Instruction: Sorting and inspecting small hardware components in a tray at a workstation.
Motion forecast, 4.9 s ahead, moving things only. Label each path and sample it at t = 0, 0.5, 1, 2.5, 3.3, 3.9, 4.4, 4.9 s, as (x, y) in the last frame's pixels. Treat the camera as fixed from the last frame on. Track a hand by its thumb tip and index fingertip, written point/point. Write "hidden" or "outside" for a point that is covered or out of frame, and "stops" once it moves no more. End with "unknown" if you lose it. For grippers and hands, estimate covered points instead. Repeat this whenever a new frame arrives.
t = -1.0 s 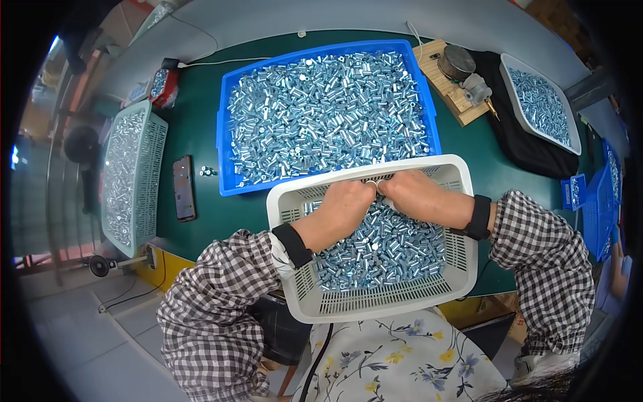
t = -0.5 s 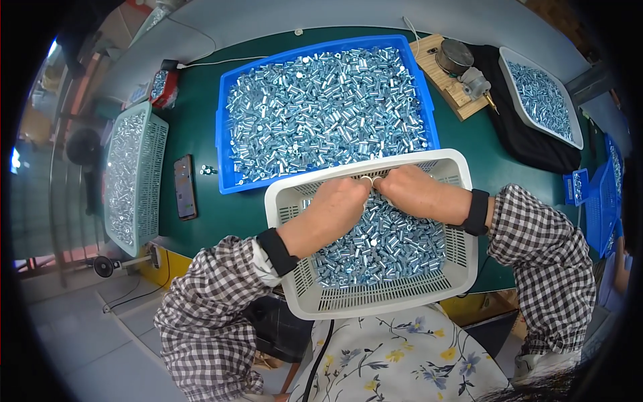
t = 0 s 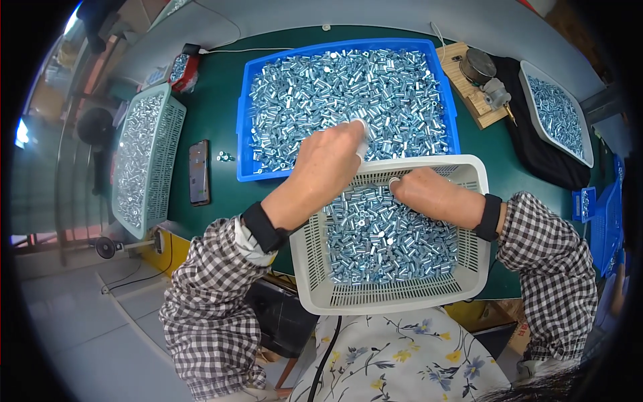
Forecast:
small silver rivet nuts: hidden hidden hidden (389, 172) (417, 121) hidden hidden hidden
left hand: (357, 145)/(358, 135) (355, 201)/(359, 199) (360, 198)/(361, 196) (330, 230)/(342, 218) (328, 236)/(342, 224) (334, 229)/(343, 215) stops
right hand: (407, 196)/(406, 193) (417, 150)/(419, 143) (396, 200)/(395, 198) (404, 187)/(403, 181) (430, 131)/(427, 121) (373, 232)/(371, 229) (388, 197)/(381, 193) (384, 221)/(376, 211)

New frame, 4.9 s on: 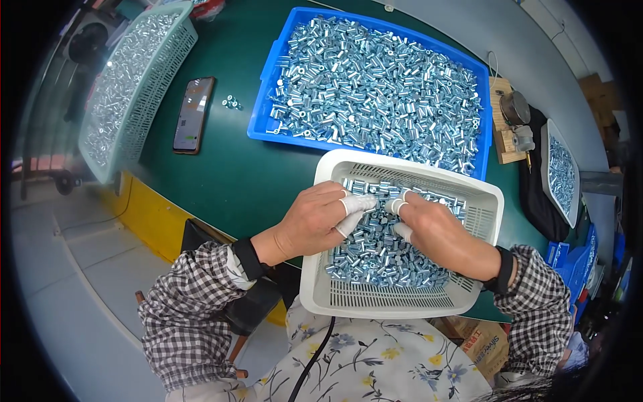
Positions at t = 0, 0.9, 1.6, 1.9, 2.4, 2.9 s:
right hand: (405, 224)/(401, 212) (390, 220)/(388, 215) (390, 214)/(390, 212) (387, 213)/(387, 212) (393, 212)/(394, 211) (387, 216)/(388, 215)

